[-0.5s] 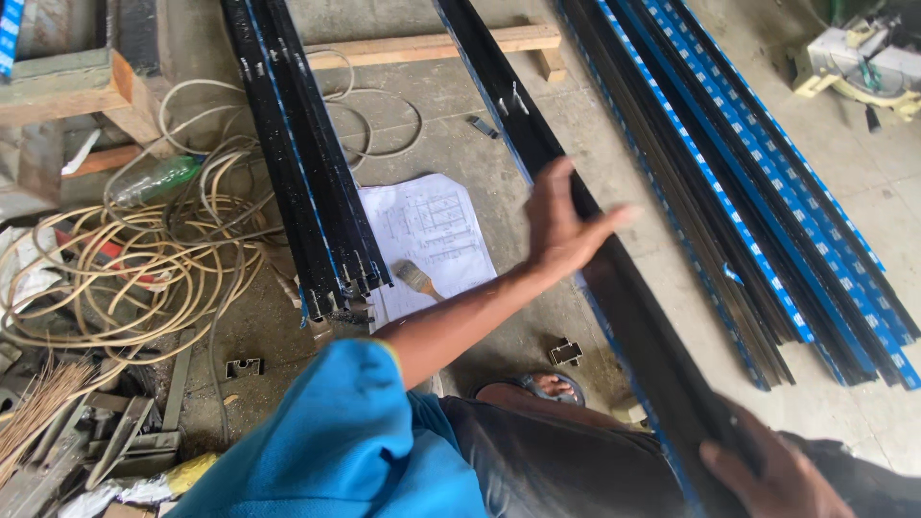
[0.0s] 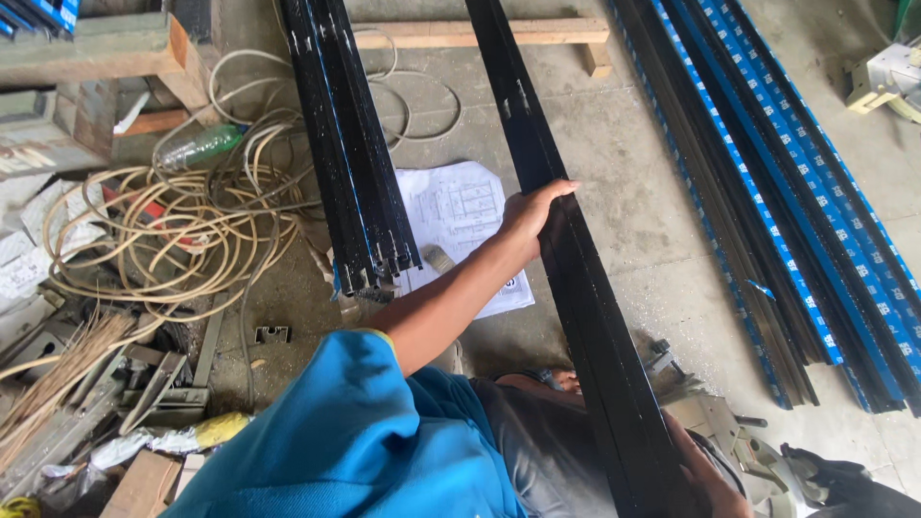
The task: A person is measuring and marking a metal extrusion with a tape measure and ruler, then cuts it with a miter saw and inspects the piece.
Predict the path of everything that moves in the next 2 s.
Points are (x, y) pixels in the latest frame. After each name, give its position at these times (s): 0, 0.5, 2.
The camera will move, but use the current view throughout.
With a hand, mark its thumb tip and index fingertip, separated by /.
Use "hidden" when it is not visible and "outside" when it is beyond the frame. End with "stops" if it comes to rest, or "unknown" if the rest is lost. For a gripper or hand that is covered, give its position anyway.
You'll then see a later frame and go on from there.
long black metal extrusion: (573, 259) (520, 230) (341, 146)
left hand: (588, 190)/(558, 205) (525, 125)/(496, 135) (370, 148)/(335, 135)

